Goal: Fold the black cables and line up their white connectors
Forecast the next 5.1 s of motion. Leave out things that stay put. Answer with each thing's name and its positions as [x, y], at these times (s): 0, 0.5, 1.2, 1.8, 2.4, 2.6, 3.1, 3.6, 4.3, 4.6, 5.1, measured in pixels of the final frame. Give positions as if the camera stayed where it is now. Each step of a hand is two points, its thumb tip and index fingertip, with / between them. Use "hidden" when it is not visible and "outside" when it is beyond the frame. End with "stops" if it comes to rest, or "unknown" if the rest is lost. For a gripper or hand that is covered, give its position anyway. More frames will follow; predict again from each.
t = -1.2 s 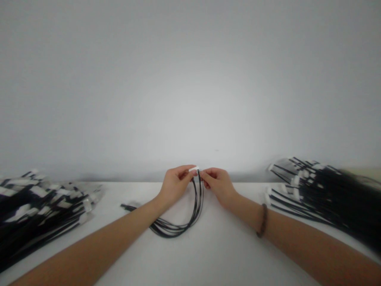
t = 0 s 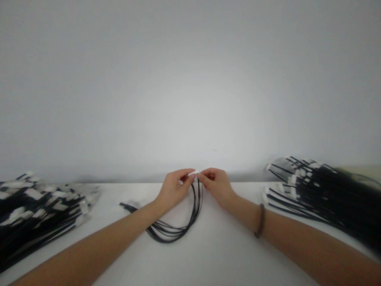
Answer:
black cable with white connectors: [177, 236] [176, 239] [174, 234] [173, 237] [173, 234] [175, 227] [176, 231] stops
left hand: [195, 176]/[197, 173] [195, 178]/[199, 176] [191, 173]/[194, 169] [193, 177]/[197, 172] [191, 172]/[193, 169] [189, 169]/[190, 165] [192, 172]/[195, 167] stops

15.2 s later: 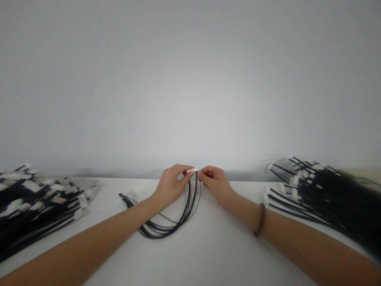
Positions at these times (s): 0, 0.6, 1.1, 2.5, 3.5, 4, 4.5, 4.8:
black cable with white connectors: [168, 231] [169, 231] [169, 230] [181, 199] [186, 178] [183, 190] [183, 214] [180, 217]
left hand: [194, 173]/[195, 169] [194, 174]/[196, 170] [194, 173]/[195, 170] [176, 158]/[174, 167] [155, 158]/[157, 154] [159, 157]/[163, 159] [177, 158]/[188, 165] [182, 161]/[193, 169]
right hand: [199, 174]/[200, 177] [199, 175]/[200, 177] [198, 174]/[199, 177] [211, 158]/[210, 162] [219, 154]/[218, 158] [209, 161]/[206, 162] [199, 171]/[200, 176] [199, 172]/[198, 175]

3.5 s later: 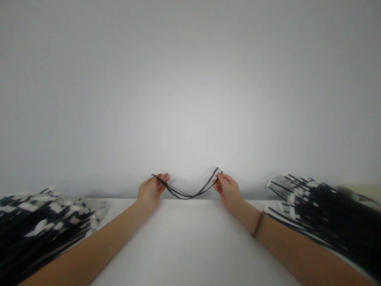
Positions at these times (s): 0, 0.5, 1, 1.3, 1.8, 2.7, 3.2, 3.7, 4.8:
black cable with white connectors: [188, 197] [185, 209] [185, 234] [183, 237] [181, 240] [183, 246] stops
left hand: [160, 178]/[162, 175] [164, 177]/[167, 179] [180, 178]/[190, 185] [185, 181]/[194, 189] [191, 192]/[192, 190] [191, 191]/[185, 195] stops
right hand: [218, 173]/[218, 177] [209, 181]/[206, 181] [200, 191]/[201, 195] [200, 191]/[199, 194] [197, 195]/[196, 196] [195, 202]/[195, 201] stops

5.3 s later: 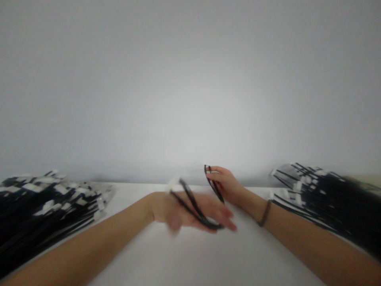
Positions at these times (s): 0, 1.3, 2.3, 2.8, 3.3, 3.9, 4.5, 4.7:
black cable with white connectors: [221, 225] [147, 200] hidden hidden hidden hidden hidden hidden
black cable with white connectors: hidden hidden hidden hidden hidden hidden [205, 257] [197, 231]
left hand: [183, 206]/[226, 218] [165, 159]/[165, 158] unknown
right hand: [208, 176]/[205, 172] [202, 185]/[202, 189] [360, 232]/[353, 224] outside [325, 233]/[319, 227] unknown

